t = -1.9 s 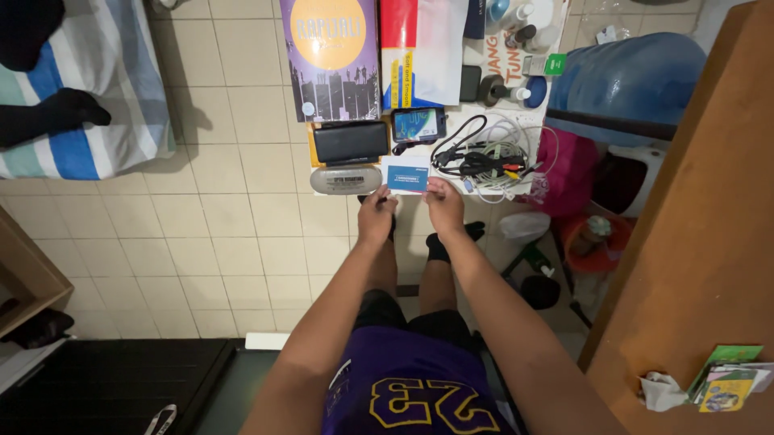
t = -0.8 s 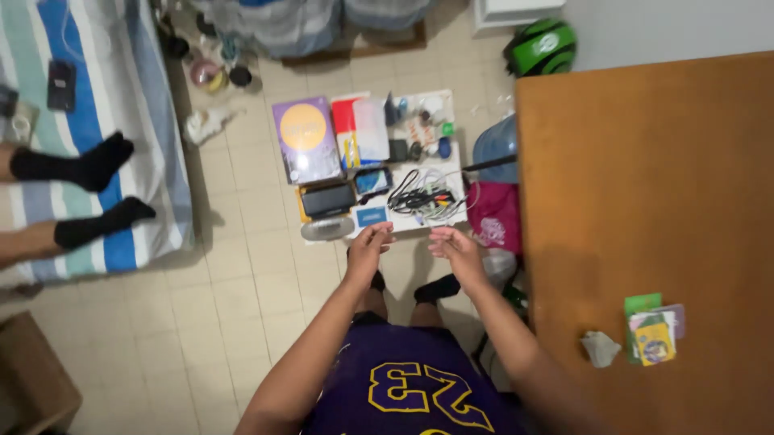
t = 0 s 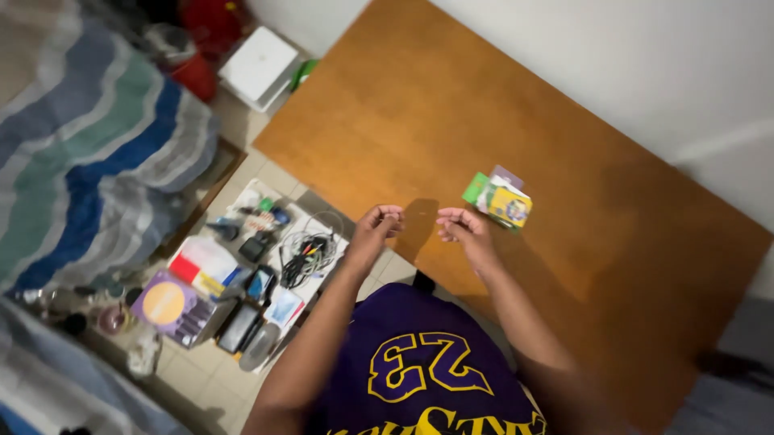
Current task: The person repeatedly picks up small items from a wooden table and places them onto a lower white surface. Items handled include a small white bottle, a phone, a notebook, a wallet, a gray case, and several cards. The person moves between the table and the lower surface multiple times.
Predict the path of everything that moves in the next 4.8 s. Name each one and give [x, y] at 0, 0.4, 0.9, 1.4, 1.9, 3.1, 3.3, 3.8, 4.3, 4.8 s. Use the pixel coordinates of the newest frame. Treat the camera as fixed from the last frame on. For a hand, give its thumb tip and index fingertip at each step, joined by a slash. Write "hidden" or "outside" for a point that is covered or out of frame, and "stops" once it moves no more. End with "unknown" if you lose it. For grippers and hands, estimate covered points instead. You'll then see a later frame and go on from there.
yellow picture card: [510, 207] [510, 207] [508, 207] [518, 208] [463, 202] [284, 302] [282, 315] [288, 327] [288, 314] [281, 311]
left hand: [396, 216]/[400, 208] [469, 209]/[469, 204] [484, 213]/[480, 205] [486, 214]/[484, 208] [441, 201]/[436, 196] [277, 324]/[275, 320] [277, 337]/[275, 331] [282, 349]/[280, 345] [281, 334]/[284, 332] [274, 332]/[277, 330]
right hand: [447, 224]/[442, 213] [518, 229]/[518, 224] [525, 216]/[535, 216] [530, 218]/[533, 220] [481, 204]/[478, 199] [300, 297]/[304, 281] [296, 313]/[298, 305] [301, 325]/[304, 317] [304, 308]/[304, 301] [299, 307]/[300, 296]

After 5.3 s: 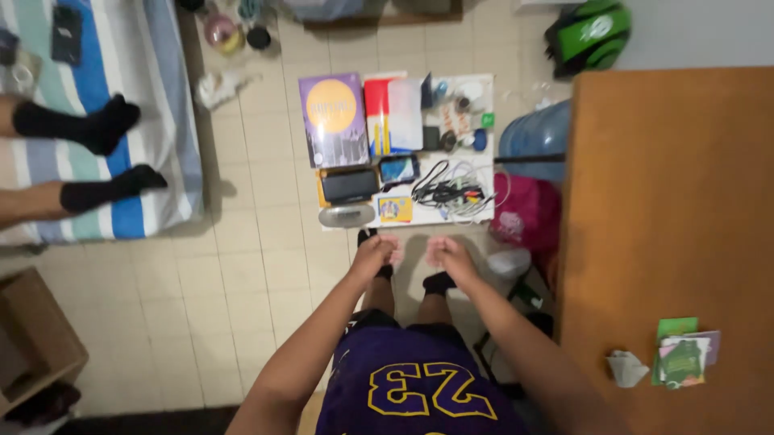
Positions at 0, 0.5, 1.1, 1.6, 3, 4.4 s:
green card with text: [682, 361] [682, 361] [682, 361] [682, 361] [665, 313] [412, 238]
left hand: [397, 245]/[396, 243] [502, 255]/[504, 245] [658, 332]/[668, 325] [662, 348]/[664, 339] [632, 310]/[626, 293] [393, 258]/[392, 249]
right hand: [432, 251]/[427, 244] [540, 283]/[537, 265] [704, 378]/[706, 364] [690, 403]/[688, 394] [685, 340]/[687, 331] [433, 249]/[431, 238]

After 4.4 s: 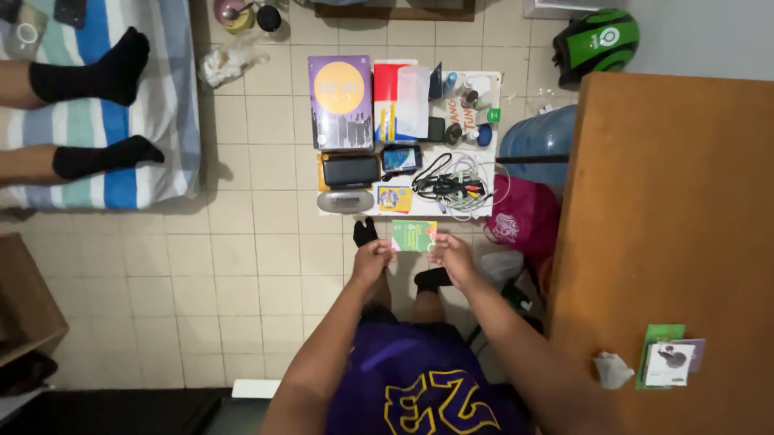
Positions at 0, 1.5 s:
green card with text: [414, 236] [391, 194]
left hand: [392, 254]/[392, 245] [384, 213]/[383, 211]
right hand: [433, 249]/[432, 237] [411, 214]/[414, 205]

